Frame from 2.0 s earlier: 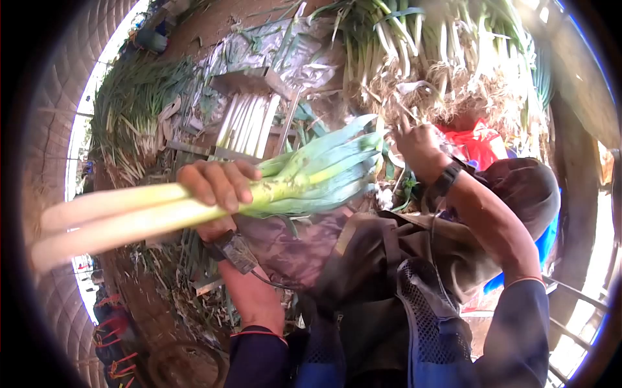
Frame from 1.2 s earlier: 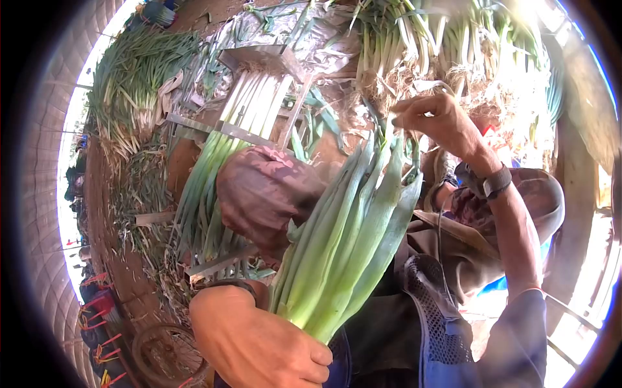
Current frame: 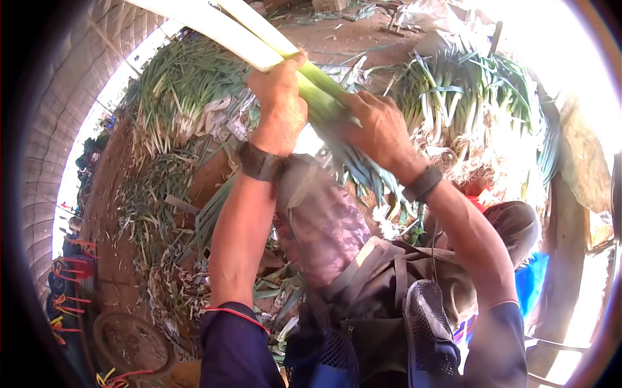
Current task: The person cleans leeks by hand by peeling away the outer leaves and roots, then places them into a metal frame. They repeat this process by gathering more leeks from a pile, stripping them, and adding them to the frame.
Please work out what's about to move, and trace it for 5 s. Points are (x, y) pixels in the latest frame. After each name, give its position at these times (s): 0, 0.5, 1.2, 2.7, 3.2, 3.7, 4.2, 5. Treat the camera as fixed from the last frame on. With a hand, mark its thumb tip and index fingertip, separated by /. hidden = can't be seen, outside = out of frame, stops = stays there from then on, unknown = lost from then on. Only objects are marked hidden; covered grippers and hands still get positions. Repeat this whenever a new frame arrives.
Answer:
bunch of leeks: (287, 68) (298, 83) (210, 109) (89, 194) (174, 189) (253, 161) (242, 167) (256, 157)
left hand: (302, 49)/(288, 44) (321, 68)/(317, 59) (197, 92)/(192, 64) (64, 194)/(64, 172) (181, 186)/(177, 174) (253, 155)/(249, 154) (245, 162)/(240, 165) (259, 152)/(252, 141)
right hand: (339, 118)/(339, 93) (375, 239)/(375, 244) (340, 139)/(336, 122) (404, 121)/(398, 96) (362, 146)/(357, 135) (295, 124)/(283, 132) (267, 135)/(267, 142) (271, 125)/(276, 130)

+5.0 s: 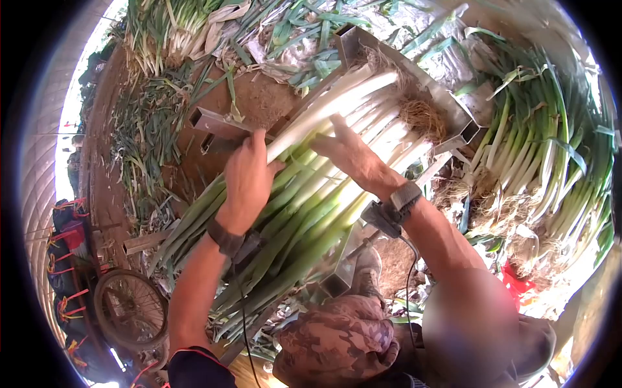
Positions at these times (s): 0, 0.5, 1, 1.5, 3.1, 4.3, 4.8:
bunch of leeks: (270, 155) (256, 152) (255, 155) (255, 154) (277, 159) stops
bunch of leeks: hidden hidden hidden hidden (561, 172) (540, 139) (471, 181)
left hand: (278, 162)/(264, 136) (267, 154)/(250, 156) (266, 152)/(252, 153) (264, 159)/(250, 154) (485, 369)/(494, 352) (492, 326)/(498, 308) (465, 239)/(455, 234)
right hand: (313, 132)/(320, 118) (330, 128)/(327, 96) (332, 156)/(302, 136) (279, 174)/(269, 167) (553, 193)/(554, 192) (529, 163)/(527, 170) (452, 257)/(453, 261)

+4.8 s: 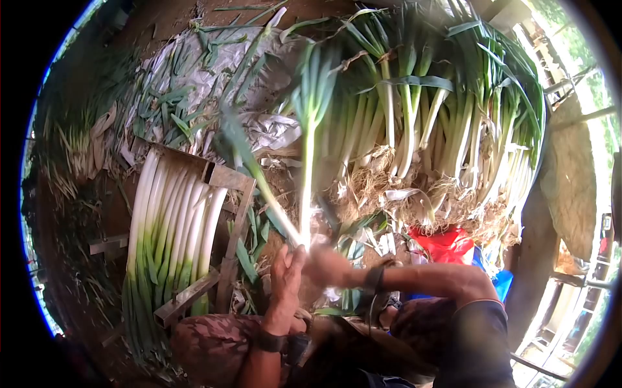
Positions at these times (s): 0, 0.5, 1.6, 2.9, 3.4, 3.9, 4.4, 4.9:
bunch of leeks: (287, 189) (292, 188) (272, 178) outside (364, 332) outside outside outside
left hand: (298, 246)/(296, 244) (331, 252)/(330, 248) (298, 227)/(303, 227) outside outside outside outside outside
right hand: (306, 264)/(314, 266) (329, 161)/(343, 158) (323, 172)/(324, 179) (299, 366)/(275, 368) outside/(324, 387) unknown

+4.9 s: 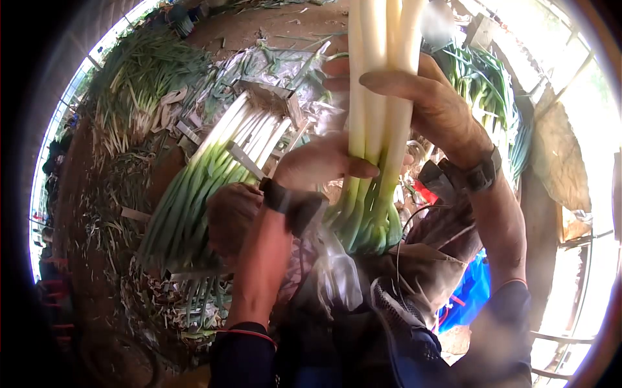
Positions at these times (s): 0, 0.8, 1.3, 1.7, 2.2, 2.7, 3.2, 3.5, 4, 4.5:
bunch of leeks: (377, 145) (239, 27) (41, 222) (133, 226) (206, 158) (200, 158) stops
bunch of leeks: hidden hidden hidden hidden hidden (474, 113) (477, 104) (476, 102) (459, 118) (470, 101)
left hand: (385, 169)/(402, 144) (272, 18)/(245, 1) unknown

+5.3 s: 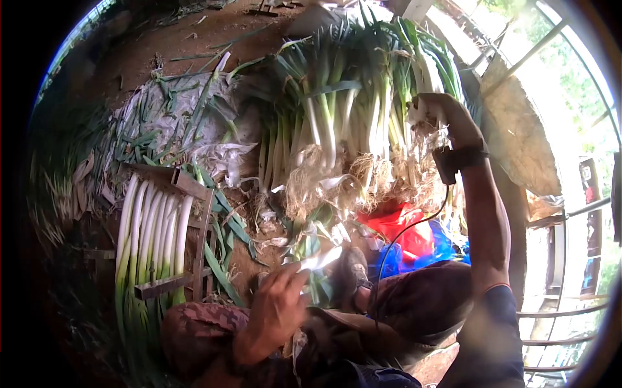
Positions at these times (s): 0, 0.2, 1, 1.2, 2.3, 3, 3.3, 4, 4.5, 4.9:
bunch of leeks: (426, 82) (413, 95) (288, 335) (269, 305) (267, 376) outside outside outside (286, 380) outside
left hand: (306, 290)/(306, 268) (308, 296)/(305, 275) (309, 319)/(309, 309) (291, 309)/(286, 290) outside/(261, 346) outside/(317, 355) outside/(260, 352) outside/(334, 344) (297, 327)/(267, 310) outside
right hand: (429, 101)/(418, 101) (410, 136)/(393, 129) (356, 355)/(337, 343) outside/(311, 345) outside/(213, 335) outside/(195, 385) outside outside outside (306, 382)/(300, 372)

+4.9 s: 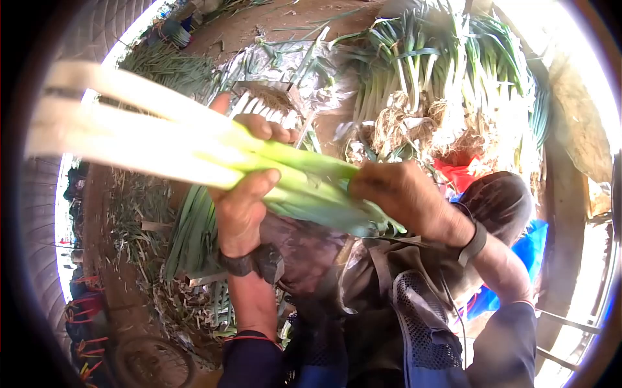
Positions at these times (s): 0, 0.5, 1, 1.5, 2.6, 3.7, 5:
bunch of leeks: (238, 160) (243, 181) (215, 163) (74, 196) (143, 229) (212, 152) hidden
left hand: (277, 170)/(229, 91) (284, 201)/(229, 105) (246, 168)/(185, 101) unknown
right hand: (360, 187)/(358, 179) (327, 210)/(320, 180) (341, 176)/(336, 158) (361, 134)/(348, 121) (336, 155)/(321, 143) (382, 153)/(370, 144) (450, 94)/(465, 75)

